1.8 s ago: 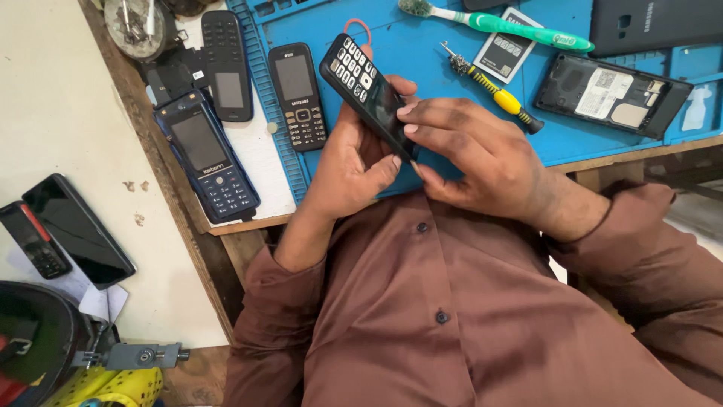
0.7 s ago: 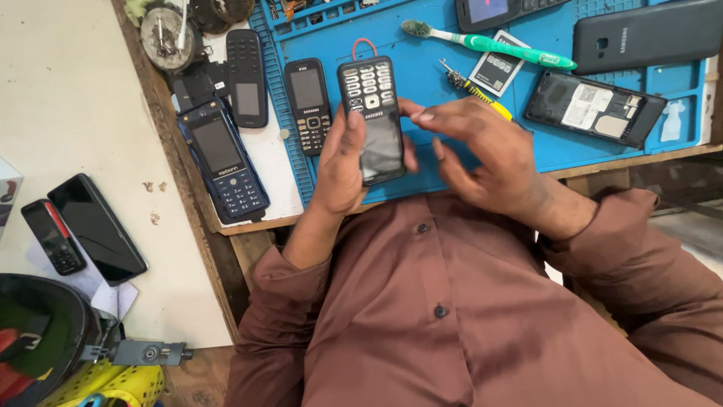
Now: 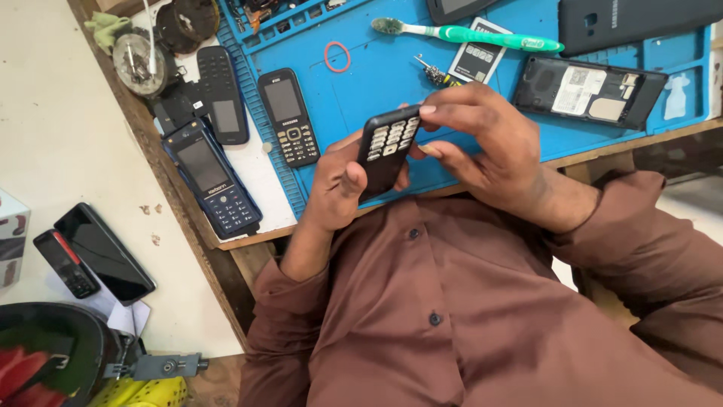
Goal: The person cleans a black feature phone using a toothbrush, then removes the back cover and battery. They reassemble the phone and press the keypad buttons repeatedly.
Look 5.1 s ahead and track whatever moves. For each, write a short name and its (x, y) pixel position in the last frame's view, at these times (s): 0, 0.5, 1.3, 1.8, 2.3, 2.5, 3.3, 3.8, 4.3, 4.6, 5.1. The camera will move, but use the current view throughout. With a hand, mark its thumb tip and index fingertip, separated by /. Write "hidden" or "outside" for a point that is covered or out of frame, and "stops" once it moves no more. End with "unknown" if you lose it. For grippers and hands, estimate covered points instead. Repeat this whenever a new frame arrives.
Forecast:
black feature phone with white keys: (387, 147) (405, 159) (400, 152) (404, 153) (405, 158) (403, 157) (403, 160) (399, 165) (394, 158) stops
left hand: (354, 171)/(407, 121) (386, 203)/(417, 132) (385, 202)/(414, 123) (407, 192)/(417, 119) (414, 196)/(417, 121) (412, 195)/(414, 120) (404, 204)/(413, 129) (408, 201)/(413, 128) (413, 198)/(404, 118) (414, 192)/(403, 117) (408, 188)/(403, 115)
right hand: (425, 141)/(432, 108) (430, 144)/(450, 133) (432, 136)/(441, 126) (432, 135)/(441, 129) (429, 141)/(440, 137) (427, 139)/(434, 134) (422, 152)/(434, 144) (419, 163)/(430, 154) (423, 160)/(427, 160) (429, 154)/(426, 160) (424, 155)/(421, 156)

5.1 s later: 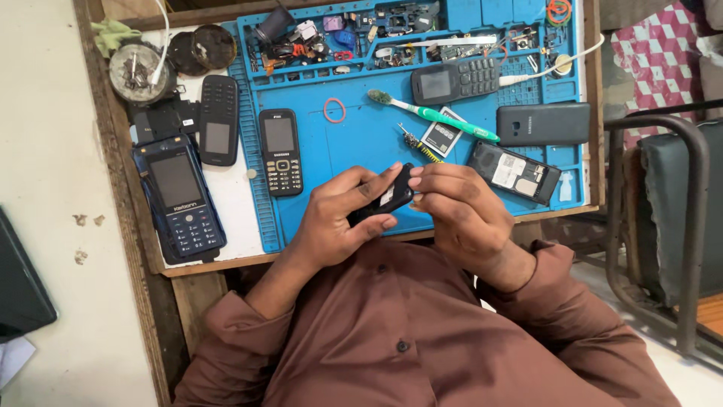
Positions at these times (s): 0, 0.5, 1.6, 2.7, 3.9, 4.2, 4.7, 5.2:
black feature phone with white keys: (387, 196) (386, 198) (385, 227) (383, 211) (379, 197) stops
left hand: (396, 225)/(397, 166) (393, 227)/(395, 169) (401, 259)/(388, 198) (394, 229)/(388, 200) (392, 222)/(392, 190) (389, 220)/(394, 193) (388, 215)/(397, 193) (385, 216)/(399, 201)
right hand: (416, 196)/(419, 193) (403, 196)/(419, 194) (409, 239)/(410, 229) (401, 249)/(401, 199) (396, 239)/(393, 194) (399, 235)/(398, 195) (398, 236)/(401, 193) (411, 216)/(399, 184)

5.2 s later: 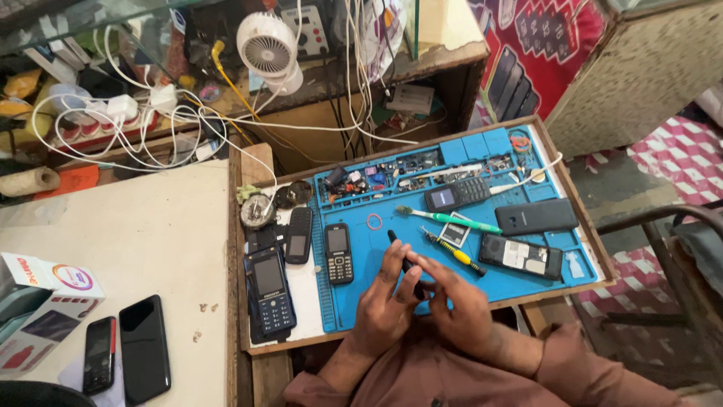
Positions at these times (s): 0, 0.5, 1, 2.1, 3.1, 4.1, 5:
left hand: (412, 284)/(415, 262) (419, 288)/(407, 259) (421, 294)/(407, 263) (426, 298)/(411, 265) (421, 290)/(410, 264) (411, 285)/(409, 262) (414, 286)/(408, 262)
right hand: (433, 285)/(418, 255) (423, 296)/(416, 257) (422, 301)/(413, 260) (427, 304)/(414, 266) (428, 302)/(416, 267) (420, 292)/(414, 266) (423, 300)/(414, 265)

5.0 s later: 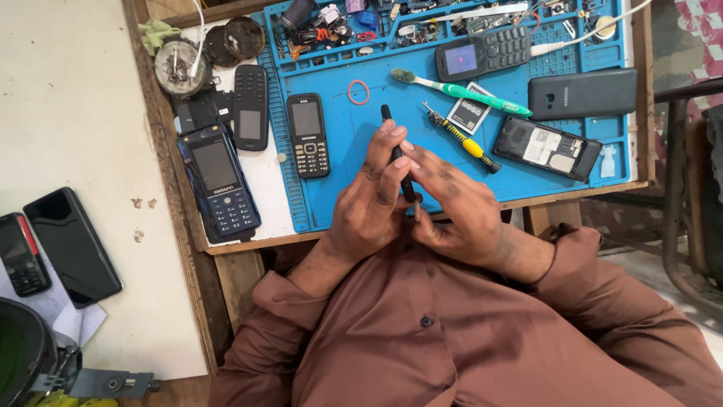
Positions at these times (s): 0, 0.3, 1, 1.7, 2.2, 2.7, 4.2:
black feature phone with white keys: (399, 155) (399, 155) (400, 162) (401, 161) (400, 152) (393, 153) (382, 134)
left hand: (408, 179)/(405, 154) (416, 184)/(407, 154) (413, 208)/(388, 133) (416, 219)/(408, 155) (404, 208)/(412, 157) (396, 197)/(382, 117) (365, 154)/(367, 88)
right hand: (418, 199)/(413, 158) (418, 199)/(414, 160) (414, 200)/(411, 157) (417, 200)/(415, 168) (417, 198)/(410, 171) (407, 211)/(400, 177) (409, 202)/(391, 189)

